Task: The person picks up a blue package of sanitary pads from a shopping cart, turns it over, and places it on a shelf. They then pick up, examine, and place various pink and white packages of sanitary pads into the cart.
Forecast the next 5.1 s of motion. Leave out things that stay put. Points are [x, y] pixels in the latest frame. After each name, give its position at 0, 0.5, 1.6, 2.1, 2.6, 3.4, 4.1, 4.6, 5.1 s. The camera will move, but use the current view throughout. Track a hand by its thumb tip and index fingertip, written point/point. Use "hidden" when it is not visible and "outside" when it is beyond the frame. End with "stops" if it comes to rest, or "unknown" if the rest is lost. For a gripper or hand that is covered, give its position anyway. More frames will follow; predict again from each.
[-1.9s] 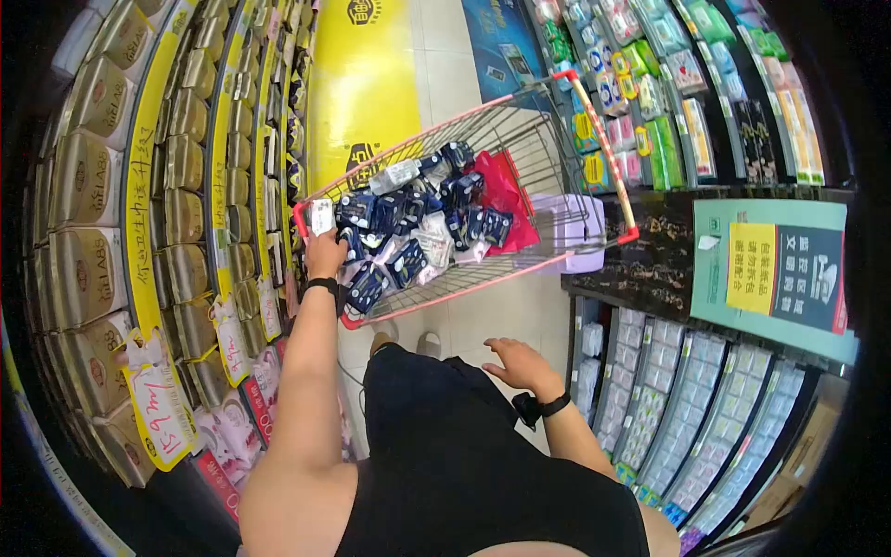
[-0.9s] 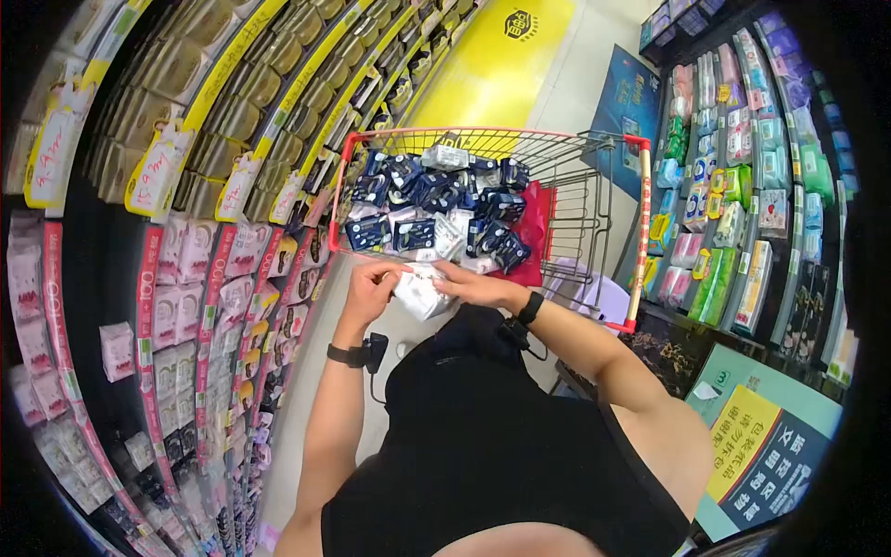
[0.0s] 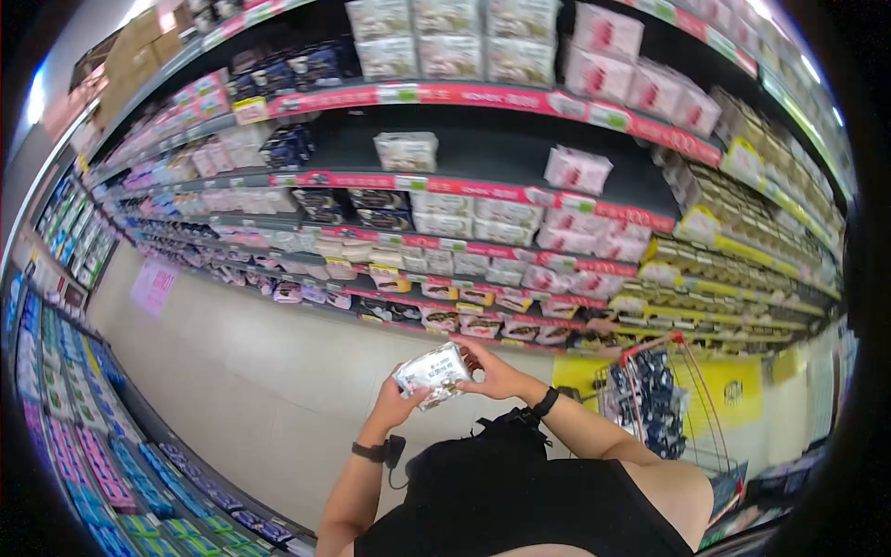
white cotton-print sanitary pad pack: [433, 373] [306, 336] [317, 26] [359, 15] [373, 13] hidden hidden hidden hidden
left hand: [431, 391]/[420, 368] [299, 354]/[283, 330] [305, 27]/[303, 21] [350, 12]/[357, 7] outside outside outside outside [300, 48]/[313, 27]
right hand: [459, 389]/[452, 340] [365, 340]/[341, 300] [372, 265]/[376, 257] [360, 263]/[368, 255] [369, 269]/[382, 261] [380, 275]/[391, 264] [381, 268]/[393, 261] [378, 272]/[390, 262] [366, 280]/[379, 270]

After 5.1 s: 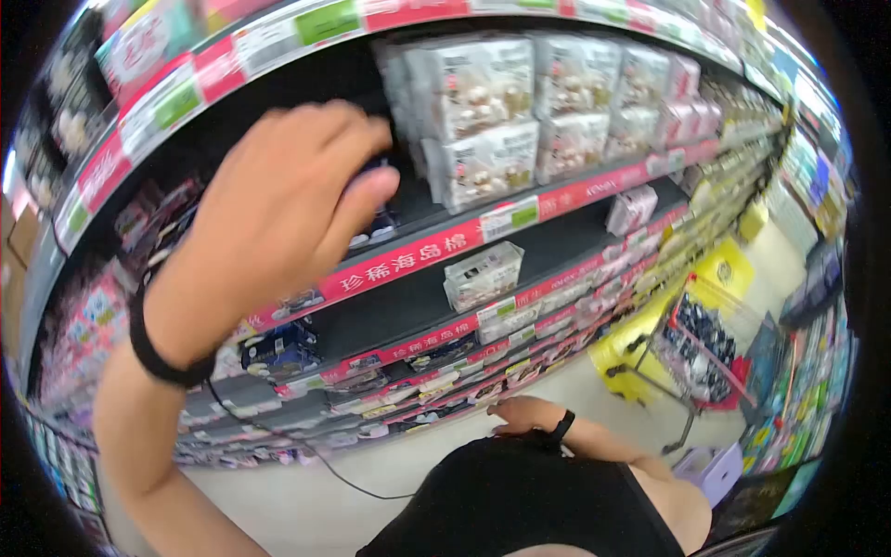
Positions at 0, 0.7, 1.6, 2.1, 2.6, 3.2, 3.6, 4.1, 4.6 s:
white cotton-print sanitary pad pack: hidden hidden [715, 319] [715, 319] [715, 319] [718, 322] [742, 321] [769, 334] [780, 330]
left hand: [382, 194]/[383, 123] outside [790, 434]/[784, 423] [829, 343]/[834, 327] [798, 275]/[796, 273] [717, 320]/[719, 311] [739, 314]/[745, 311] [770, 338]/[771, 317] [790, 332]/[780, 320]
right hand: [494, 433]/[490, 413] [570, 447]/[573, 441] [658, 517]/[654, 521] [663, 499]/[658, 502] [721, 442]/[717, 445] [719, 449]/[716, 451] [749, 409]/[746, 412] [779, 334]/[775, 326] [794, 347]/[797, 309]

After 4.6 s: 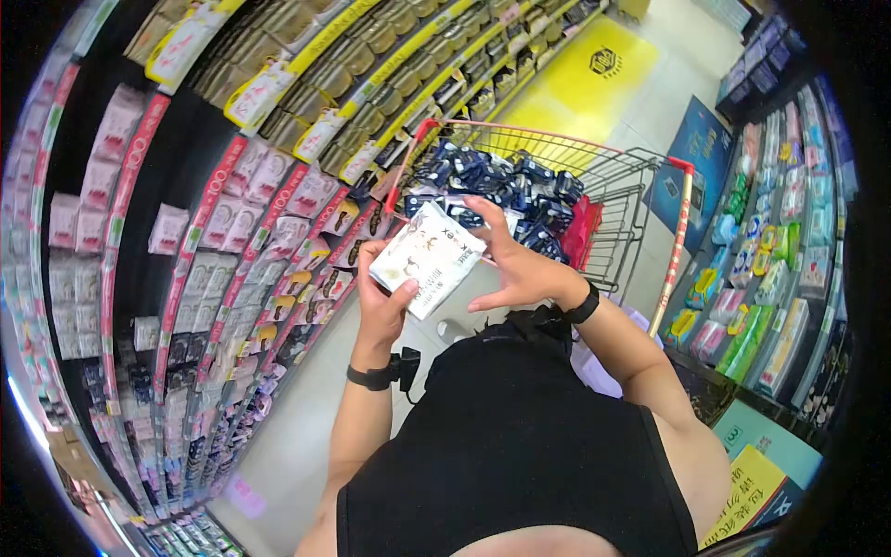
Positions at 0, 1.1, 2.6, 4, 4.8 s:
white cotton-print sanitary pad pack: [426, 259] [241, 315] [175, 289] stops
pink Kotex sanitary pad pack: [64, 220] [64, 220] [64, 220] [79, 125] [90, 114]
left hand: [417, 282]/[391, 252] [271, 364]/[260, 357] [169, 300]/[165, 288] [167, 309]/[164, 286] [165, 310]/[164, 288]
right hand: [470, 305]/[470, 203] [243, 333]/[229, 289] [62, 220]/[59, 191] [74, 115]/[71, 95] [87, 103]/[81, 87]

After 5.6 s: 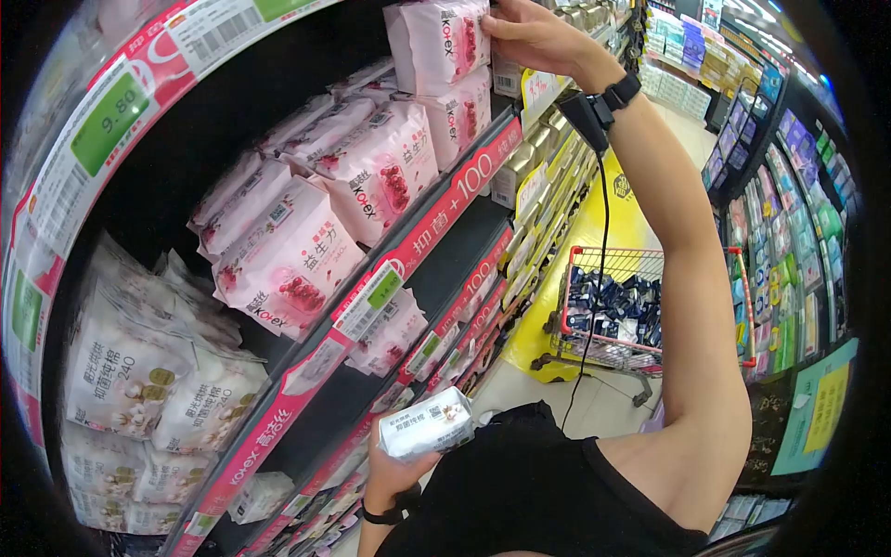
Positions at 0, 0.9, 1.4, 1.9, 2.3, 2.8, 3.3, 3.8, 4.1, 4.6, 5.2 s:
white cotton-print sanitary pad pack: [425, 425] [415, 428] [413, 428] [402, 411] [413, 441] [274, 184] [185, 170] [158, 212] [171, 227] hidden hidden
pink Kotex sanitary pad pack: [441, 42] [428, 44] [425, 33] stops
left hand: [441, 455]/[402, 414] [432, 456]/[392, 416] [428, 458]/[389, 417] [389, 432]/[371, 390] [407, 495]/[386, 409] [441, 516]/[463, 454] [440, 526]/[467, 460] [450, 533]/[465, 474] [443, 538]/[457, 481] [423, 555]/[439, 504] [430, 526]/[436, 488]
right hand: [482, 23]/outside [473, 13]/outside [577, 45]/[571, 38] [454, 413]/[411, 360] [466, 459]/[403, 407] [290, 158]/[307, 136] [189, 152]/[206, 129] [159, 199]/[156, 169] [147, 204]/[138, 195] [125, 233]/[132, 221] [128, 213]/[130, 204]

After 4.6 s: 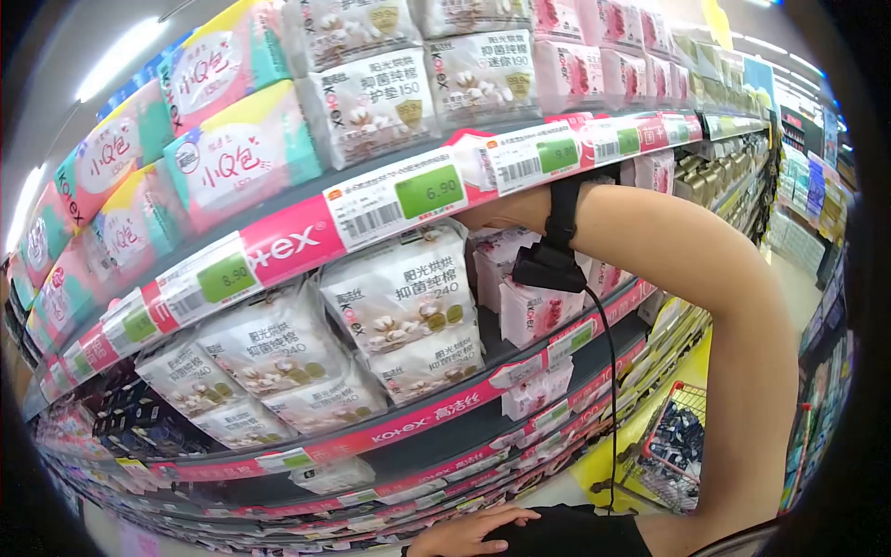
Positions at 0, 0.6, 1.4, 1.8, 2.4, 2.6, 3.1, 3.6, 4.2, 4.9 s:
dark blue sanitary pad pack: hidden hidden hidden hidden hidden hidden [720, 490] [720, 490] [721, 487] [746, 429]
left hand: [514, 553]/[538, 519] [509, 544]/[528, 514] [517, 539]/[534, 514] [524, 540]/[540, 516] [569, 537]/[575, 525] [622, 529]/[625, 518] [747, 514]/[748, 506] [746, 475]/[744, 475] [711, 485]/[716, 485] [741, 432]/[743, 428]
right hand: [431, 207]/[429, 202] [439, 196]/[433, 190] [494, 223]/[488, 218] [553, 223]/[555, 220] [649, 503]/[652, 508] outside [702, 522]/[699, 530] outside [726, 510]/[723, 515] [736, 502]/[731, 508]

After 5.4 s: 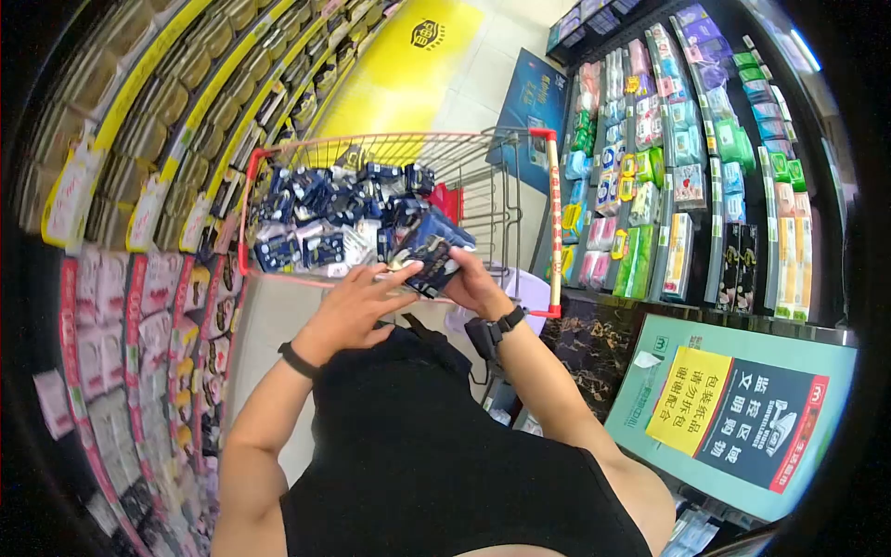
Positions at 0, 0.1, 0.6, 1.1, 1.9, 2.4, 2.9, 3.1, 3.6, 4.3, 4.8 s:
dark blue sanitary pad pack: [430, 251] [427, 274] [335, 393] [233, 539] outside outside outside outside outside hidden hidden
left hand: [389, 326]/[410, 300] [399, 352]/[409, 323] [345, 431]/[302, 398] [242, 549]/[223, 541] outside outside/[187, 556] outside outside outside outside outside
right hand: [450, 246]/[425, 234] [438, 274]/[420, 254] [352, 370]/[323, 363] [248, 532]/[229, 522] outside outside/[176, 556] outside outside outside unknown

